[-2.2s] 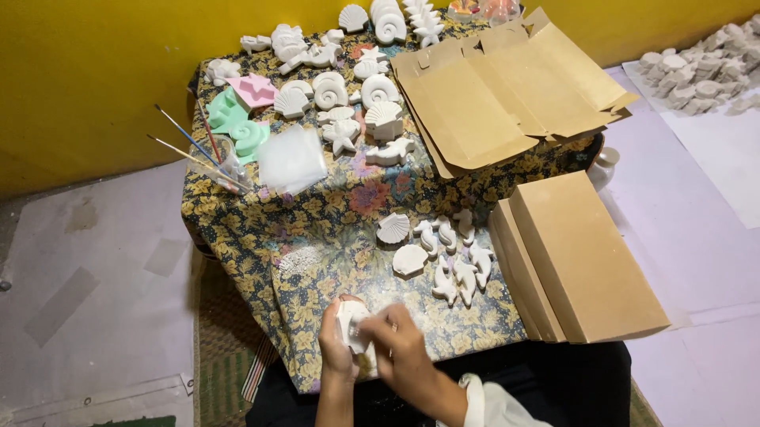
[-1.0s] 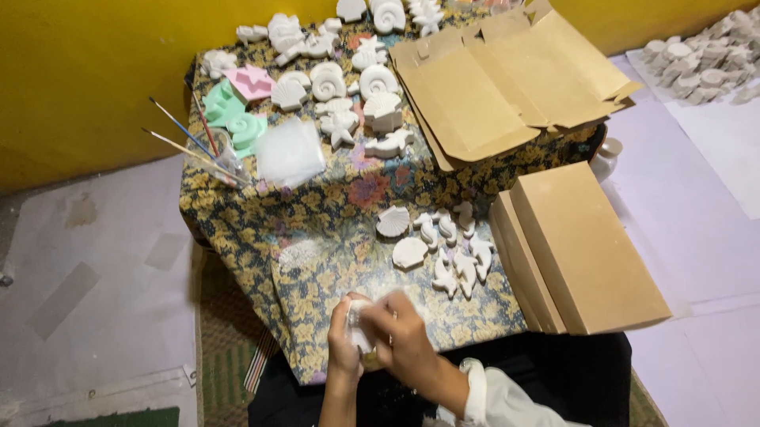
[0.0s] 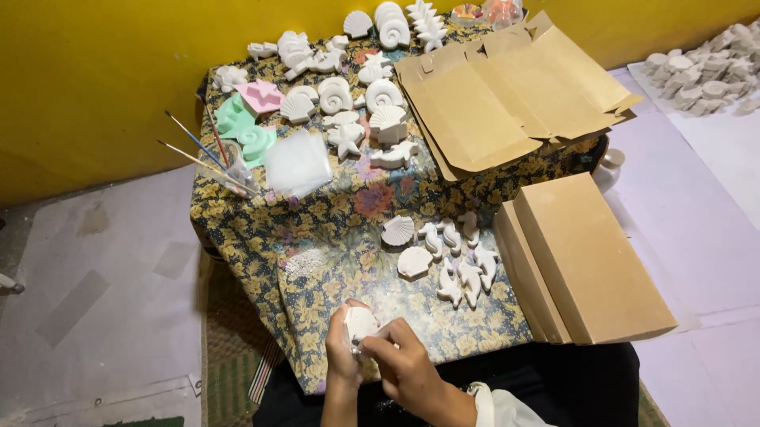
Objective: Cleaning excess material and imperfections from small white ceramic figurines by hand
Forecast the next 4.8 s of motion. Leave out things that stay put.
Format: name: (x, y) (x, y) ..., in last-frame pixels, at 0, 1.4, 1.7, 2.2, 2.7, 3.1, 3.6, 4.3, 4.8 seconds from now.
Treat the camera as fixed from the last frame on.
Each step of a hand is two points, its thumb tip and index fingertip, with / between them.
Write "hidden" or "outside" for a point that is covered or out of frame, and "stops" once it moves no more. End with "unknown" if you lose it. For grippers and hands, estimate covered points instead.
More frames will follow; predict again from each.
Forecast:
white scallop shell figurine: (361, 326) (365, 336) (362, 333) (360, 330) (357, 325) (353, 321) (350, 335) (356, 346) (357, 349)
small metal scraping tool: (356, 344) (369, 314) (370, 317) (369, 318) (366, 343) (400, 297) (396, 314) (372, 331) (363, 332)
left hand: (345, 310)/(367, 311) (349, 310)/(370, 310) (344, 309)/(367, 308) (341, 306)/(366, 309) (339, 306)/(365, 307) (333, 307)/(356, 300) (333, 335)/(340, 309) (336, 344)/(344, 322) (348, 343)/(345, 321)
right hand: (379, 359)/(362, 349) (386, 327)/(373, 318) (386, 327)/(375, 321) (385, 327)/(374, 321) (385, 355)/(371, 347) (402, 310)/(400, 303) (404, 327)/(395, 303) (376, 343)/(373, 324) (370, 342)/(365, 325)

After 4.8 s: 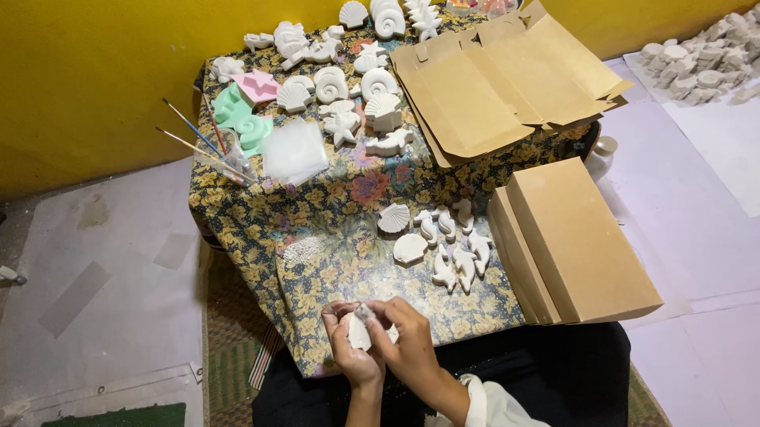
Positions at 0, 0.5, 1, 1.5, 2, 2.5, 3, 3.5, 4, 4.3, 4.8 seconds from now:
small metal scraping tool: (362, 312) (356, 324) (359, 309) (351, 325) (356, 305) (357, 312) (350, 335) (359, 324) (365, 319) stops
left hand: (349, 326)/(345, 304) (352, 318)/(346, 296) (353, 318)/(349, 294) (344, 315)/(345, 292) (350, 315)/(350, 292) (351, 314)/(347, 289) (339, 318)/(336, 291) (336, 321)/(330, 293) (330, 324)/(326, 296) stops
right hand: (369, 321)/(364, 305) (365, 334)/(356, 317) (369, 318)/(363, 302) (362, 336)/(355, 320) (370, 325)/(362, 303) (368, 325)/(358, 301) (360, 347)/(353, 332) (365, 336)/(359, 319) (374, 331)/(368, 310) stops

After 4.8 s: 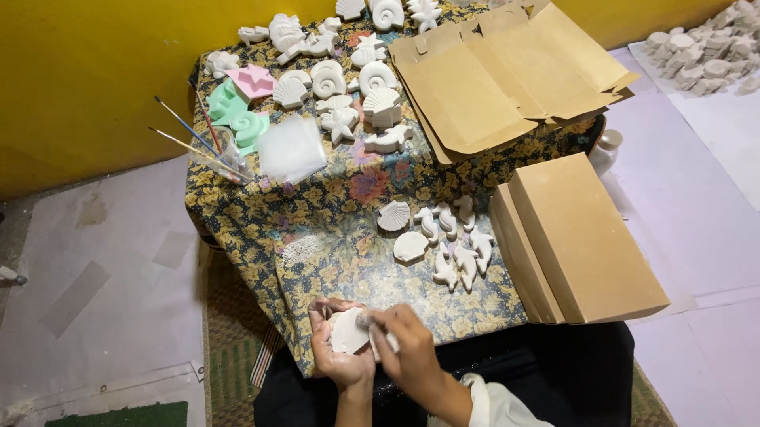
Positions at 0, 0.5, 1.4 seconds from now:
white scallop shell figurine: (349, 331) (354, 327) (355, 317)
small metal scraping tool: (363, 319) (351, 323) (348, 317)
left hand: (330, 327)/(326, 298) (337, 325)/(332, 297) (340, 311)/(333, 283)
right hand: (376, 332)/(367, 313) (361, 334)/(355, 316) (360, 328)/(353, 308)

